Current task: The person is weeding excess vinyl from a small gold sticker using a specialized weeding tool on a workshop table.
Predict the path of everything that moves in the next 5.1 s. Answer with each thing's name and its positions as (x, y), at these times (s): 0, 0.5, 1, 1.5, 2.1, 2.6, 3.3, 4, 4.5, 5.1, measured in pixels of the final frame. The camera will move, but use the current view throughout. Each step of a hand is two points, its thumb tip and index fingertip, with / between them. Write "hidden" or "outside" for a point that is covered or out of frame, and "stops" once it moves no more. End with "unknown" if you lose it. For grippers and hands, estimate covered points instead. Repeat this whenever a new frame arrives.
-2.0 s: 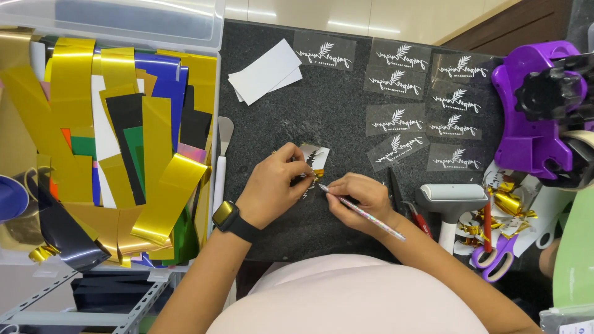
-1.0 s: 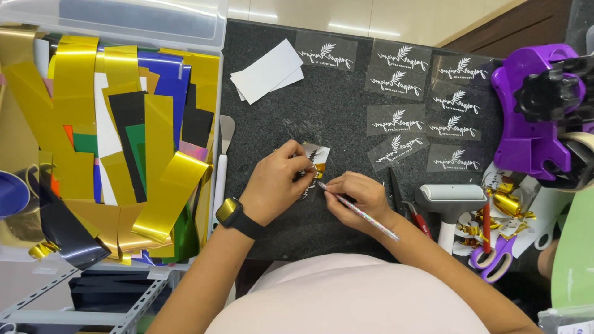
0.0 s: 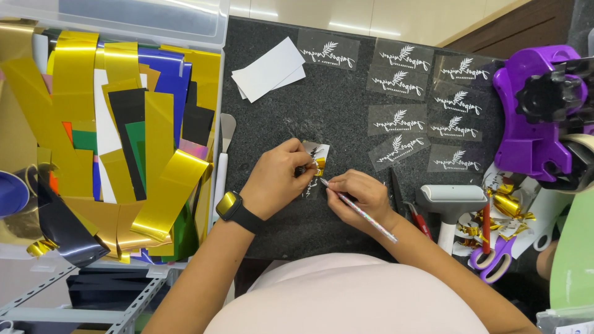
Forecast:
patterned pen-style weeding tool: (359, 211) (358, 212) (358, 212) (358, 213) (359, 213) (358, 213) (359, 213) (370, 188) (369, 188) (370, 170)
left hand: (312, 170)/(310, 169) (313, 168)/(311, 167) (313, 166)/(312, 166) (314, 163)/(312, 164) (313, 160)/(314, 158) (314, 156)/(314, 153) (315, 160)/(315, 157) (310, 176)/(312, 168) (310, 176)/(313, 166) (314, 164)/(314, 163)
right hand: (326, 187)/(326, 189) (325, 186)/(326, 190) (326, 186)/(327, 190) (326, 186)/(328, 191) (326, 186)/(327, 190) (326, 187)/(327, 191) (326, 186)/(328, 192) (333, 173)/(335, 173) (332, 173)/(334, 175) (333, 166)/(333, 165)

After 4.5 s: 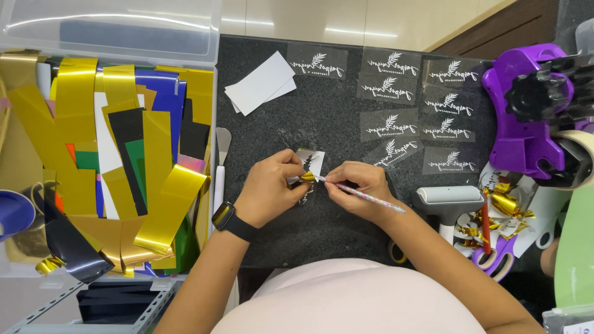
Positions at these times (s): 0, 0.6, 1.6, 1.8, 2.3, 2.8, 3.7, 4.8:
patterned pen-style weeding tool: (362, 195) (364, 176) (355, 209) (355, 208) (357, 204) stops
small gold vinyl sticker piece: (309, 175) (313, 166) (313, 166) (311, 165) (311, 163) (312, 162) stops
left hand: (304, 184)/(307, 175) (308, 173)/(308, 172) (307, 173)/(308, 171) (308, 172)/(307, 168) (307, 169)/(306, 165) (307, 165)/(307, 163) stops

